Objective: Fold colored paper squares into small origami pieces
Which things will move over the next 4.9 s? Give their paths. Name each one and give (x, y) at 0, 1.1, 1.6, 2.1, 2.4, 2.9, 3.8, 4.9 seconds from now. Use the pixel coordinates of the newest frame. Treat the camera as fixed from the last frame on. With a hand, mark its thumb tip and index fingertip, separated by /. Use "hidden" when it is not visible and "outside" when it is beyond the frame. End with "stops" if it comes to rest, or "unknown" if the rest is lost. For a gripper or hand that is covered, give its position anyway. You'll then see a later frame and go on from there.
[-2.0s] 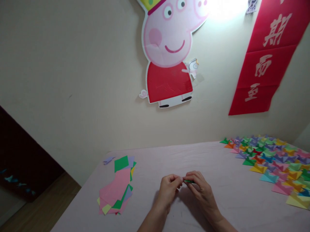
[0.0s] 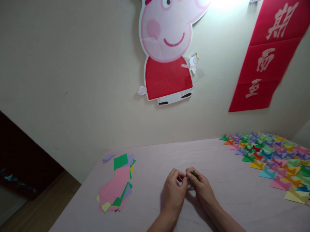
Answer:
green origami crane: (192, 177) (190, 180) (182, 175) (180, 177) (180, 176) (185, 176) (183, 173) (186, 179)
left hand: (185, 178)/(187, 180) (184, 177)/(186, 182) (180, 172)/(178, 179) (178, 173)/(175, 178) (178, 172)/(175, 178) (186, 178)/(182, 181) (184, 175)/(182, 178) (187, 182)/(183, 175)
right hand: (187, 173)/(188, 177) (185, 174)/(187, 178) (187, 172)/(184, 167) (184, 178)/(181, 178) (184, 177)/(182, 178) (186, 172)/(187, 176) (185, 173)/(186, 176) (185, 174)/(187, 180)

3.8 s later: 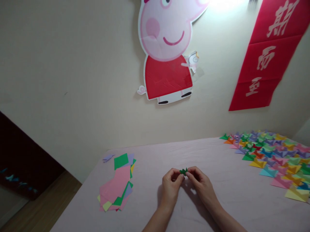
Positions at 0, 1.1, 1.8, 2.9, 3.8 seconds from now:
green origami crane: (184, 172) (186, 178) (187, 177) (187, 177) (184, 172)
left hand: (184, 174)/(183, 177) (187, 181)/(184, 174) (192, 181)/(189, 188) (191, 182)/(189, 187) (186, 174)/(187, 180)

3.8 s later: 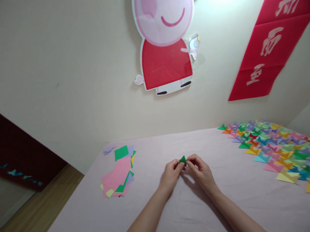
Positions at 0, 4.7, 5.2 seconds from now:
right hand: (187, 161)/(187, 163) (176, 188)/(172, 189) (178, 189)/(172, 189)

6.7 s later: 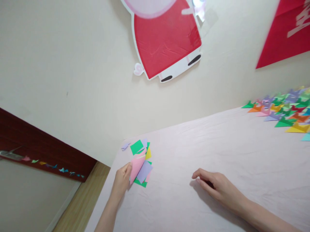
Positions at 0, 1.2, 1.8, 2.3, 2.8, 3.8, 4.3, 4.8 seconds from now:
red paper square: hidden hidden hidden hidden hidden hidden (145, 175) (175, 166)
pink paper sheets: (137, 166) (145, 154) stops
left hand: (133, 163)/(132, 174) (144, 184)/(142, 171) (142, 182)/(143, 168) (139, 179)/(144, 173) (140, 181)/(142, 183) (142, 179)/(143, 181) (135, 175)/(133, 180) (166, 167)/(163, 170)
right hand: (198, 179)/(194, 182) (197, 179)/(194, 183) (198, 179)/(194, 183) (198, 179)/(194, 183) (198, 179)/(195, 183) (198, 179)/(195, 183) (198, 179)/(195, 183) (200, 168)/(193, 155)

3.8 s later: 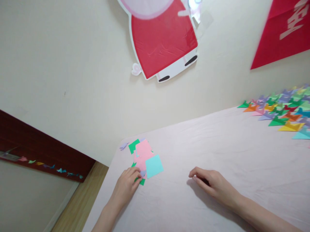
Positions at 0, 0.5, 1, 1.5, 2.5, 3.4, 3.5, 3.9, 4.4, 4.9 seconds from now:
red paper square: hidden (143, 174) (172, 165) (209, 173) (209, 177) (209, 175) (209, 175) (209, 176) (210, 176) (211, 178)
pale yellow paper square: hidden hidden (165, 152) (154, 159) stops
left hand: (140, 178)/(141, 180) (132, 174)/(131, 179) (162, 166)/(159, 169) (205, 181)/(200, 162) (209, 204)/(208, 182) (216, 197)/(210, 181) (216, 198)/(211, 181) (216, 198)/(211, 182) (215, 199)/(212, 183) (211, 201)/(204, 188)
right hand: (194, 177)/(191, 181) (194, 177)/(191, 181) (195, 166)/(189, 154) (221, 166)/(218, 173) (217, 175)/(220, 182) (214, 171)/(215, 175) (214, 171)/(215, 175) (212, 170)/(214, 175) (211, 177)/(211, 173) (227, 174)/(221, 168)

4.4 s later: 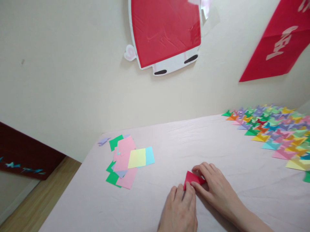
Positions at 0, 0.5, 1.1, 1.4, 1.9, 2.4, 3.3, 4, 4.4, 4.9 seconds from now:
red paper square: (193, 180) (193, 181) (189, 185) (196, 193) (194, 186) (191, 184) (193, 183) (194, 183) (195, 184) (189, 191)
left hand: (195, 203)/(193, 187) (191, 206)/(185, 192) (183, 213)/(180, 181) (201, 226)/(191, 187) (211, 231)/(192, 191) (203, 222)/(193, 188) (203, 222)/(196, 188) (194, 214)/(186, 189) (188, 214)/(182, 191) (185, 214)/(185, 179)
right hand: (194, 180)/(194, 177) (209, 178)/(204, 172) (196, 183)/(191, 187) (198, 184)/(201, 193) (200, 190)/(203, 198) (198, 178)/(196, 181) (198, 177)/(197, 183) (194, 185)/(191, 178) (213, 185)/(205, 176) (198, 188)/(196, 195)

